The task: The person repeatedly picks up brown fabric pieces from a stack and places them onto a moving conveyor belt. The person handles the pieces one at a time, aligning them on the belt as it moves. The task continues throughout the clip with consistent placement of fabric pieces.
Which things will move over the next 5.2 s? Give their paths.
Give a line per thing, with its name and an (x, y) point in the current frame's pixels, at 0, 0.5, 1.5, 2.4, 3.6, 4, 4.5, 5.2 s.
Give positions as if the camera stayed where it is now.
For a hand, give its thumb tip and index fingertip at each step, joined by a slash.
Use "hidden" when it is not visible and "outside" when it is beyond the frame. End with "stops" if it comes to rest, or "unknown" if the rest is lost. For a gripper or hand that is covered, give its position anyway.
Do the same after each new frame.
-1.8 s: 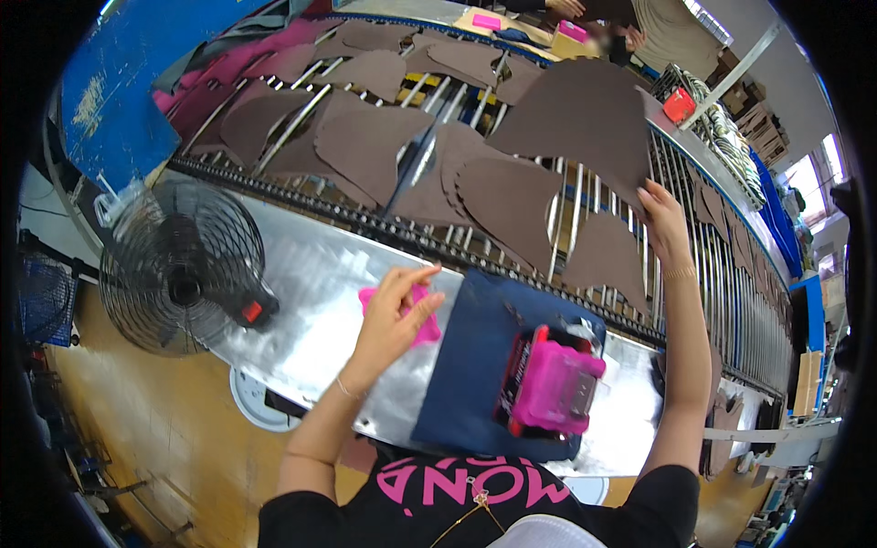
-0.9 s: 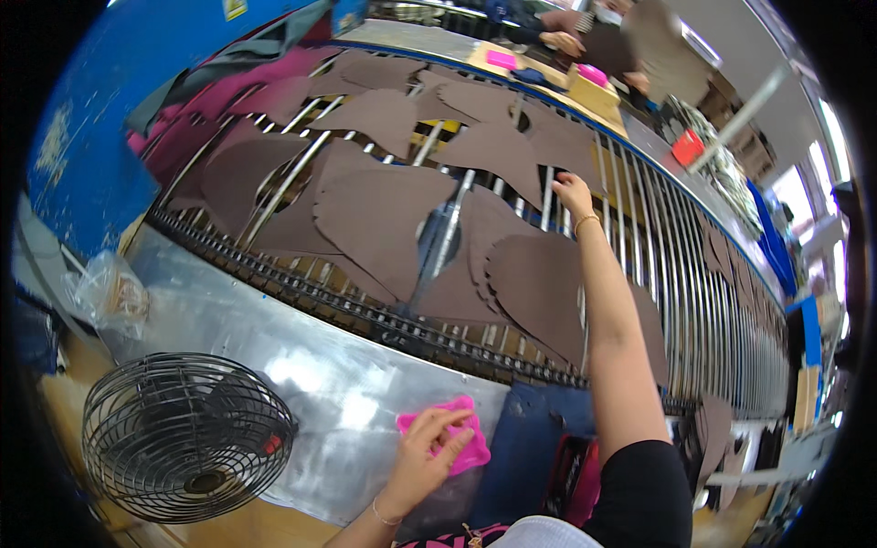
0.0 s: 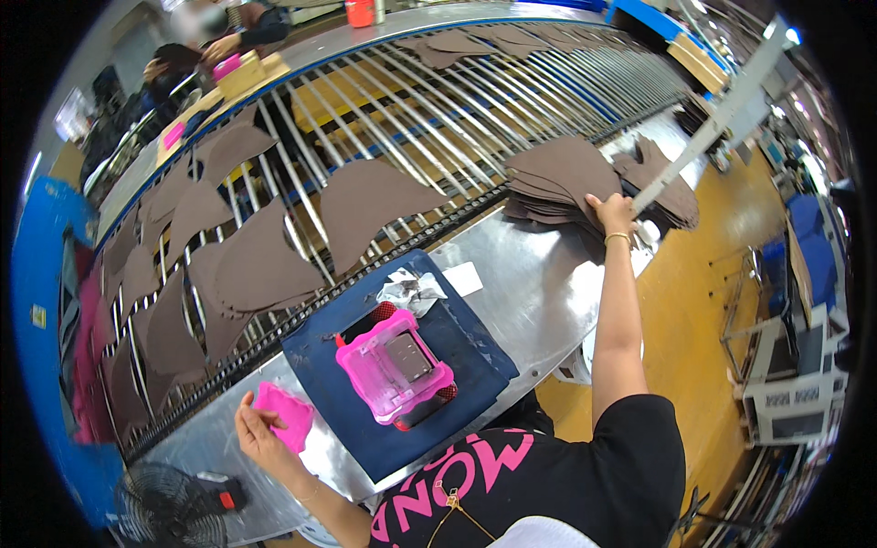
brown fabric piece: (565, 167) (574, 163) (299, 272) (582, 187) (320, 219) stops
brown fabric piece: hidden hidden hidden hidden (553, 174) (566, 176) (503, 123) (319, 337)
left hand: (244, 406)/(251, 392) (259, 400)/(263, 389) (234, 432)/(230, 426) (424, 277)/(413, 273) (241, 380)/(228, 367) (250, 374)/(237, 361) (297, 332)/(263, 309) (217, 426)/(204, 411)
right hand: (588, 197)/(613, 201) (601, 173)/(610, 156) (416, 335)/(409, 326) (637, 198)/(633, 169) (562, 174)/(574, 168) (602, 204)/(630, 208) (592, 166)/(584, 142) (420, 334)/(407, 325)

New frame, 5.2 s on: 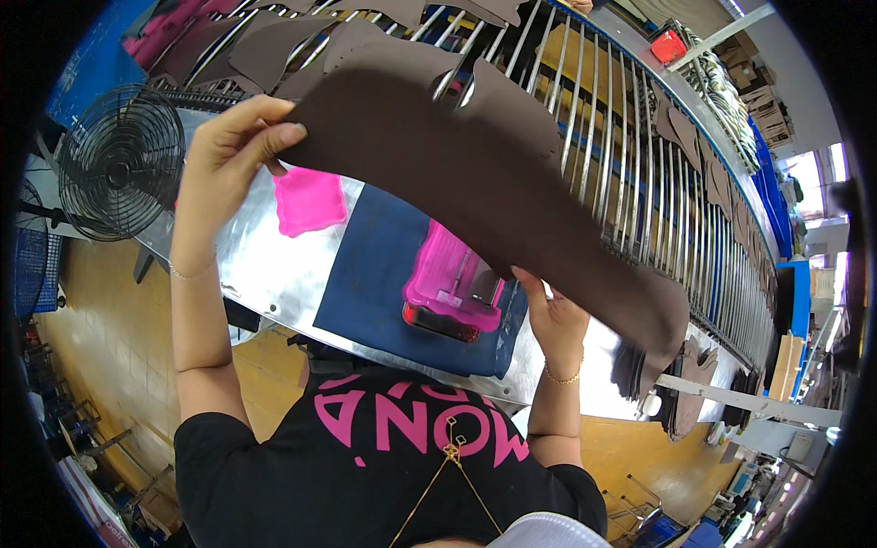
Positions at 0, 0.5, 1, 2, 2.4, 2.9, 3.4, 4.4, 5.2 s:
brown fabric piece: (473, 185) (572, 334) (691, 246) (520, 87) (496, 97) stops
brown fabric piece: (667, 312) (667, 312) (667, 312) (667, 312) (667, 312) (666, 314) (663, 312) (509, 128) (633, 334)
left hand: (289, 135)/(295, 110) (468, 249)/(477, 241) (667, 158)/(672, 150) (327, 48)/(333, 5) (338, 102)/(344, 60) (381, 132)/(391, 96) (386, 149)/(399, 111) (274, 116)/(279, 103) (498, 273)/(498, 256)
right hand: (516, 274)/(519, 258) (592, 353)/(594, 345) (703, 338)/(719, 326) (548, 124)/(545, 125) (550, 130)/(562, 141) (650, 350)/(656, 371) (651, 357)/(659, 370) (496, 258)/(504, 247) (640, 375)/(641, 373)

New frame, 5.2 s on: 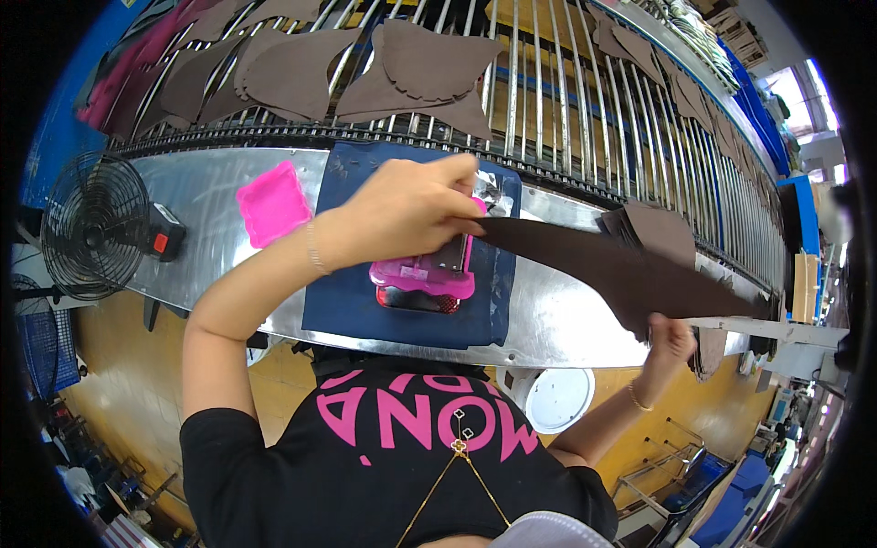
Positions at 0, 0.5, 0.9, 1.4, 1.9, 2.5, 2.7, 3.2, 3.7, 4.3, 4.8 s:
brown fabric piece: (630, 277) (636, 121) (457, 59) (416, 67) stops
brown fabric piece: (660, 230) (660, 230) (660, 230) (686, 247) (673, 251) (670, 249) (705, 200) (519, 70) (473, 185) (662, 196) outside
left hand: (467, 236)/(463, 219) (600, 53)/(575, 56) (412, 57)/(415, 52) (403, 61)/(384, 35) (437, 90)/(435, 48) (440, 116)/(456, 74) (468, 139)/(486, 93) (272, 83)/(282, 65) (303, 187)/(302, 188) (495, 234)/(495, 210) (281, 163)/(278, 144)
right hand: (650, 320)/(651, 318) (723, 240)/(731, 226) (659, 295)/(673, 311) (684, 302)/(697, 304) (660, 307)/(675, 311) (670, 296)/(683, 299) (714, 262)/(716, 260) (508, 210)/(522, 193) (517, 262)/(521, 246) (691, 309)/(691, 329) (492, 4)/(489, 4)

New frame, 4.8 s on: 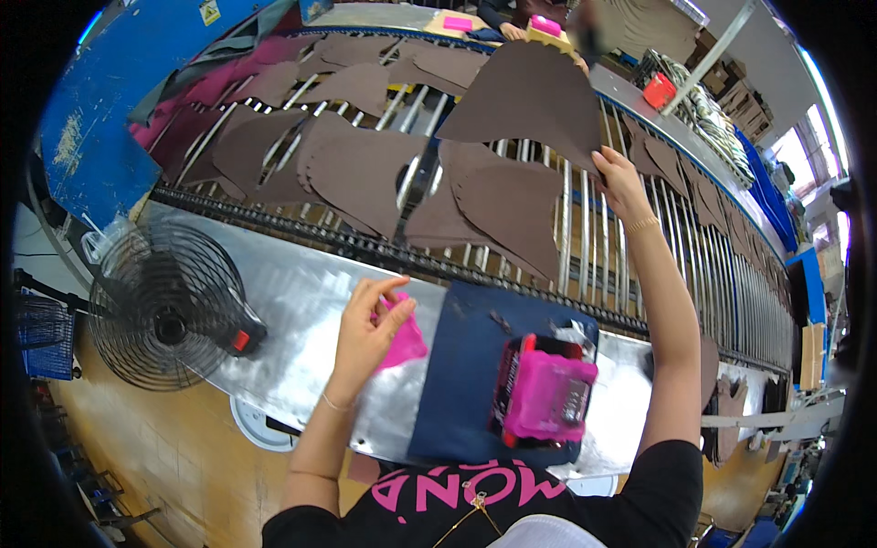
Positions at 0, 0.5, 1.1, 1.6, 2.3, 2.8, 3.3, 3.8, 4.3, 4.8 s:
brown fabric piece: (532, 99) (452, 93) (451, 107) stops
brown fabric piece: (707, 367) (707, 367) (707, 367) (689, 367) (716, 329) (593, 271) (589, 310) (692, 401) (616, 227) (569, 241)
left hand: (414, 307)/(407, 283) (399, 320)/(395, 298) (372, 310)/(373, 297) (373, 287)/(377, 275) (482, 299)/(488, 281) (452, 292)/(447, 274) (458, 340)/(467, 320) (599, 397)/(609, 388) (532, 285)/(529, 258) (462, 288)/(457, 264)
right hand: (592, 153)/(586, 149) (505, 117)/(501, 115) (549, 163)/(547, 154) (686, 400)/(693, 415) (725, 376)/(731, 365) (612, 375)/(625, 349) (604, 398)/(608, 389) (688, 427)/(690, 427) (658, 287)/(659, 279) (682, 330)/(688, 327)

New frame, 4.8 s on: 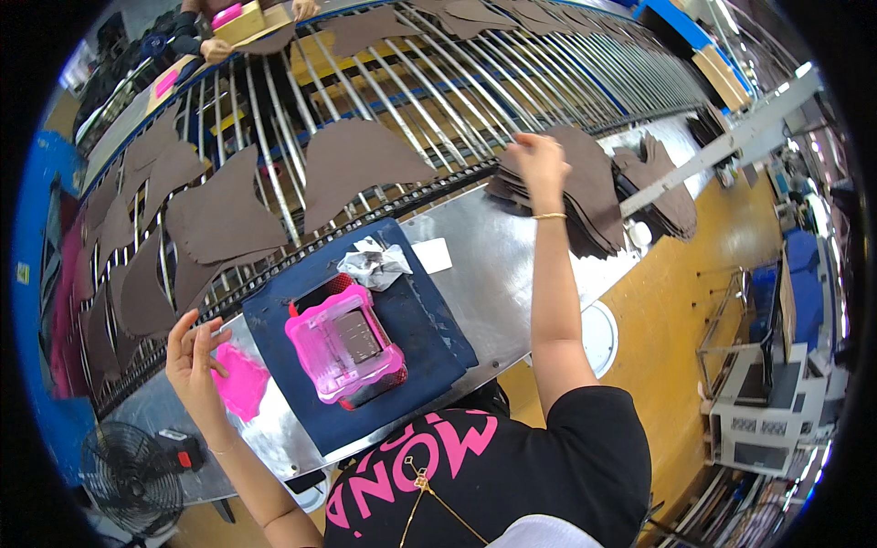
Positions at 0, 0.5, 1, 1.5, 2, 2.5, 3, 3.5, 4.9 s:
brown fabric piece: (582, 171) (570, 166) (347, 135) (238, 272) (448, 295) (426, 233) (296, 161) (291, 195) (291, 195)
brown fabric piece: hidden hidden hidden (566, 170) (566, 170) (566, 170) (566, 170) (566, 170) (236, 245)
left hand: (201, 328)/(195, 311) (243, 308)/(243, 291) (240, 286)/(238, 259) (175, 386)/(171, 377) (322, 334)/(318, 327) (356, 219)/(351, 210) (178, 317)/(153, 290) (191, 329)/(170, 302) (152, 391)/(153, 379)
right hand: (513, 147)/(521, 139) (612, 204)/(625, 198) (496, 183)/(524, 157) (366, 309)/(355, 299) (526, 280)/(520, 269) (593, 171)/(596, 152) (362, 154)/(365, 143) (485, 133)/(491, 133) (349, 320)/(339, 307)

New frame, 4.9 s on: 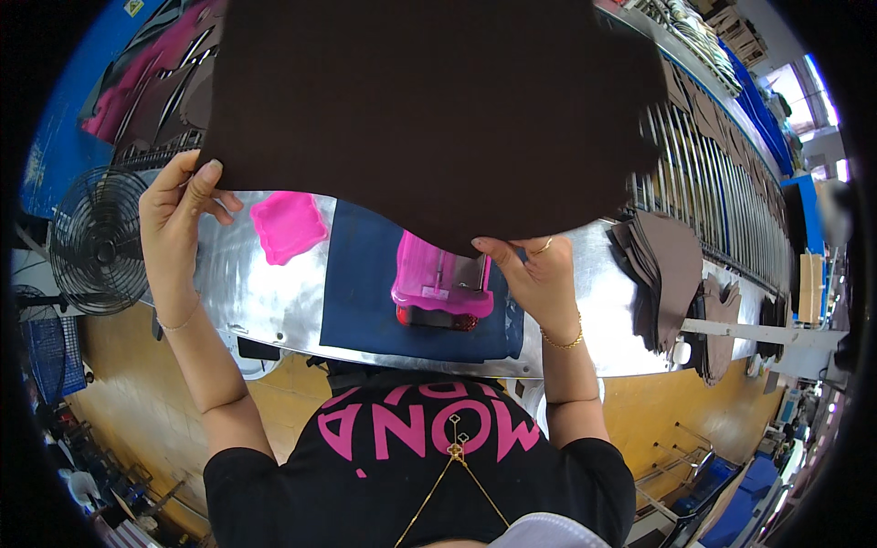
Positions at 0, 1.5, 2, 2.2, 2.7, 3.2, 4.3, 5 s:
brown fabric piece: (432, 103) (524, 74) (468, 103) (459, 94) stops
brown fabric piece: (669, 263) (669, 263) (669, 263) (668, 253) (667, 255) (663, 254) (619, 105) (453, 191)
left hand: (216, 168)/(223, 158) (480, 65)/(472, 52) (436, 78)/(411, 60) (421, 75)/(399, 52) (417, 82)/(405, 54) (422, 94)/(410, 64) (452, 103)/(452, 110) (295, 215)/(294, 213)
right hand: (481, 244)/(480, 227) (671, 308)/(683, 317) (667, 301)/(680, 319) (664, 296)/(675, 311) (667, 292)/(677, 309) (667, 290)/(679, 307) (654, 216)/(665, 183) (529, 259)/(524, 244)

